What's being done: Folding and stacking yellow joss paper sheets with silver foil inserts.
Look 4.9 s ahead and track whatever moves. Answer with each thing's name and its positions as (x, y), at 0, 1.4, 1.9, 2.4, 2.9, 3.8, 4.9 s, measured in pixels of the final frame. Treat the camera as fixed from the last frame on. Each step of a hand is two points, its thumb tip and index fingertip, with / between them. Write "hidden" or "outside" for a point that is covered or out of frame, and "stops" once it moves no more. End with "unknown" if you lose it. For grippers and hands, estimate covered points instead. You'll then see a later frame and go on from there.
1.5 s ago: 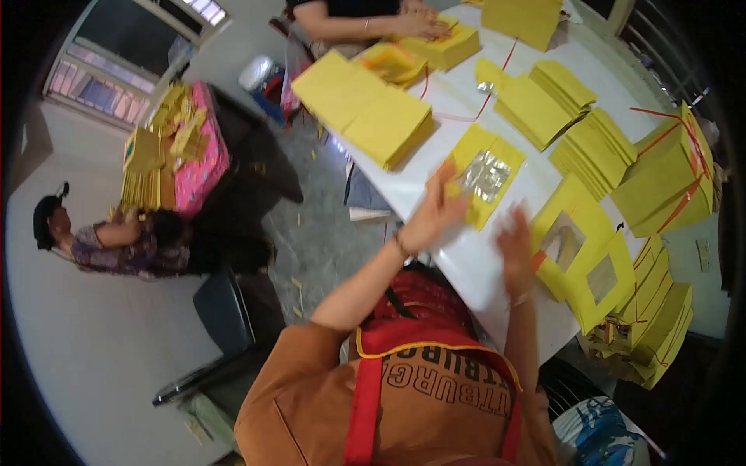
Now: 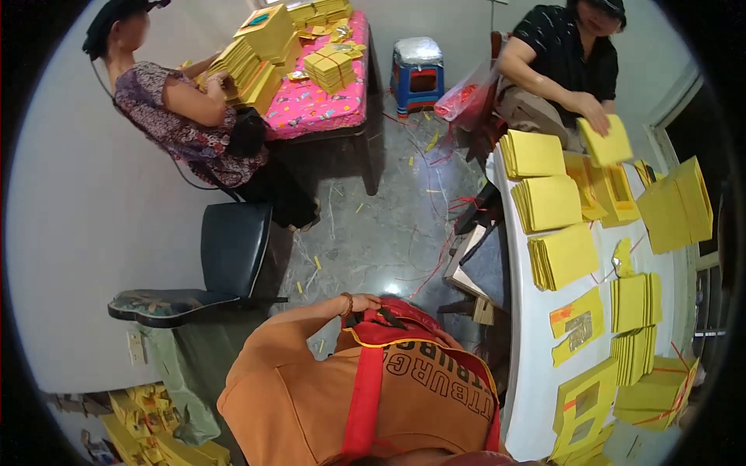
left hand: (380, 307)/(381, 304) (396, 264)/(401, 259) (427, 270)/(436, 267) (485, 375)/(493, 369) (534, 390)/(536, 389) (543, 361)/(555, 363) (564, 304)/(577, 301)
right hand: (438, 337)/(435, 328) (448, 286)/(443, 294) (455, 311)/(452, 310) (518, 400)/(515, 394) (541, 427)/(542, 422) (557, 452)/(560, 449) (548, 384)/(558, 372)

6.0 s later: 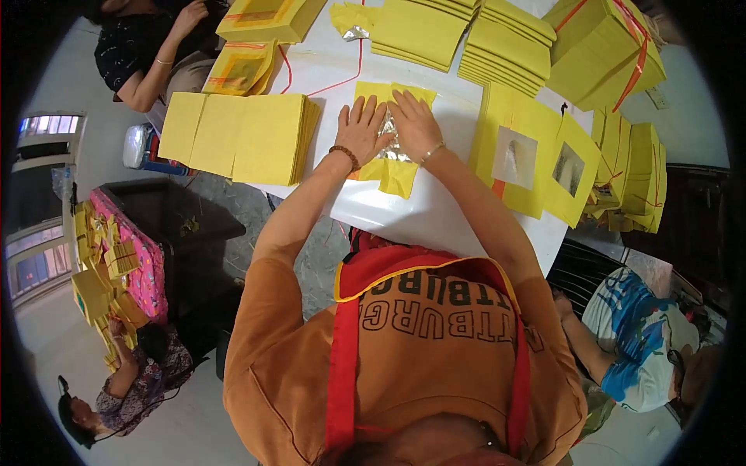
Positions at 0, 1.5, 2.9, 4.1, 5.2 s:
left hand: (391, 136)/(383, 105) (402, 180)/(393, 146) (403, 165)/(393, 134) (406, 157)/(394, 131) (356, 39)/(359, 28)
right hand: (391, 124)/(392, 104) (393, 121)/(390, 99) (384, 133)/(372, 112) (549, 157)/(552, 139) (540, 254)/(541, 245)

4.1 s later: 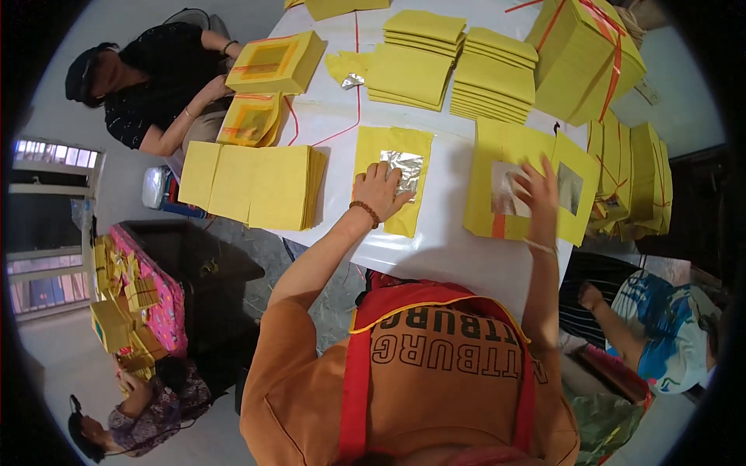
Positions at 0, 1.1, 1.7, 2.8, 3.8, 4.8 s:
torn pointed yellow joss scrap with silver foil: (349, 71) (356, 67) (415, 105) (496, 221) (434, 200) (515, 220)
left hand: (409, 194)/(396, 171) (355, 86)/(356, 75) (380, 98)/(392, 77) (452, 273)/(466, 254) (413, 174)/(415, 166) (355, 178)/(351, 162)
right hand: (539, 175)/(542, 157) (548, 272)/(548, 264) (448, 165)/(429, 147) (538, 195)/(521, 177) (444, 226)/(441, 208) (515, 240)/(518, 229)

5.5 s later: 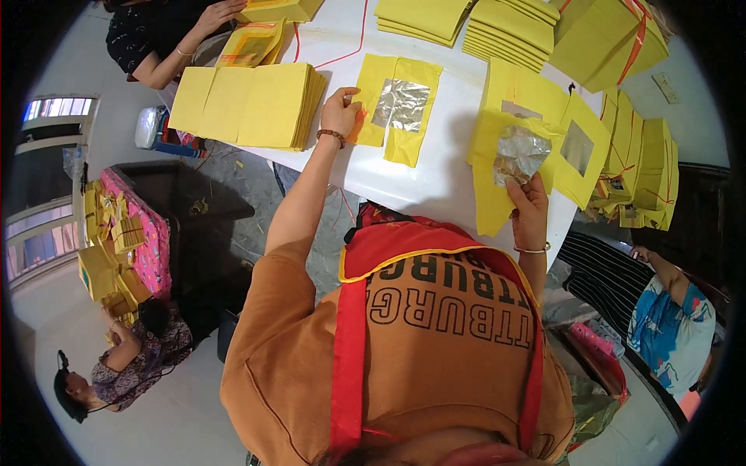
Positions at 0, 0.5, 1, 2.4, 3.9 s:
torn pointed yellow joss scrap with silver foil: (513, 158) (511, 159) (509, 162) (502, 152) (403, 117)
left hand: (358, 105)/(356, 94) (361, 103)/(359, 93) (360, 105)/(361, 92) (407, 94)/(409, 93) (370, 107)/(374, 86)
right hand: (512, 181)/(516, 164) (512, 180)/(513, 170) (510, 181)/(512, 172) (498, 176)/(501, 162) (402, 150)/(403, 166)

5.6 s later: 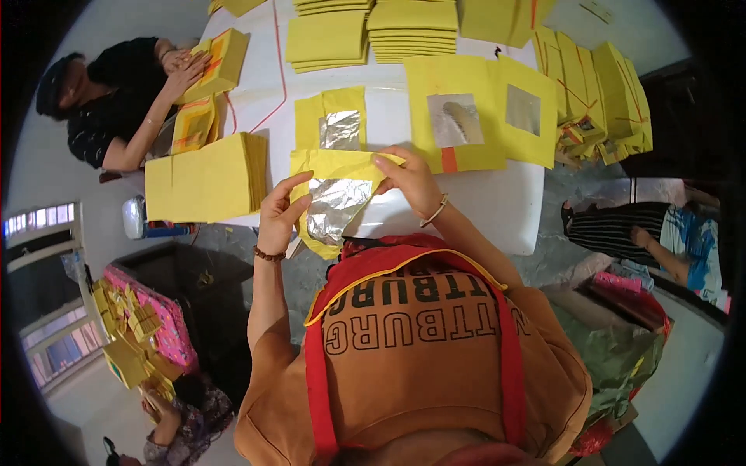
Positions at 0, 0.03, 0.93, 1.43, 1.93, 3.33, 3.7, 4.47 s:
torn pointed yellow joss scrap with silver foil: (336, 198) (332, 198) (293, 177) (349, 153) (348, 183) (347, 96) (298, 116) (383, 211)
left hand: (308, 198)/(307, 173) (307, 200)/(305, 175) (271, 190)/(259, 167) (333, 175)/(316, 147) (334, 202)/(325, 180) (334, 107)/(326, 83) (282, 126)/(284, 98) (363, 210)/(354, 170)
right hand: (373, 159)/(366, 160) (376, 159)/(369, 160) (387, 169)/(376, 171) (371, 196)/(364, 188) (379, 202)/(379, 203) (443, 228)/(441, 219) (446, 217)/(443, 206) (392, 250)/(392, 219)

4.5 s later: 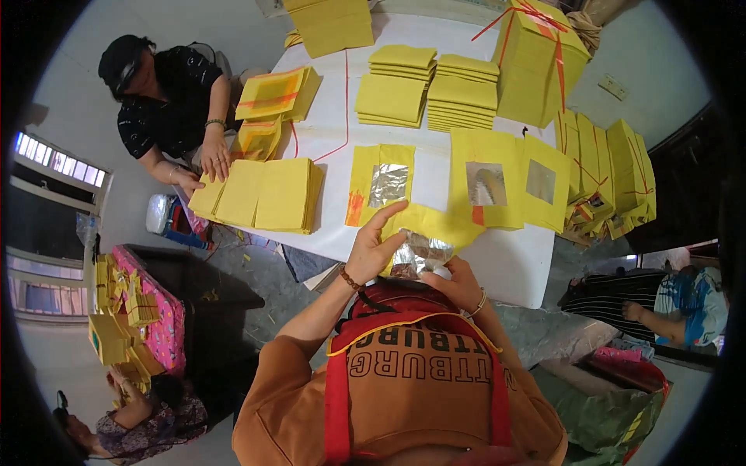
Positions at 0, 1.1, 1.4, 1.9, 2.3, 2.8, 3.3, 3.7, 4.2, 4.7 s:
torn pointed yellow joss scrap with silver foil: (422, 245) (431, 296) (384, 276) (356, 246) (343, 159) (342, 124) (345, 133) (391, 199) (434, 150) (431, 150)
left hand: (407, 239)/(405, 206) (393, 274)/(397, 252) (359, 273)/(341, 240) (325, 239)/(332, 225) (319, 158)/(314, 140) (323, 113)/(321, 105) (336, 129)/(347, 115) (380, 183)/(394, 171) (423, 146)/(427, 130) (430, 149)/(434, 142)
right hand: (424, 279)/(426, 256) (447, 275)/(443, 270) (404, 254)/(399, 234) (390, 226)/(388, 216) (399, 232)/(399, 222) (466, 253)/(466, 244) (453, 234)/(451, 224) (434, 246)/(432, 235) (441, 276)/(442, 266) (468, 264)/(469, 252)

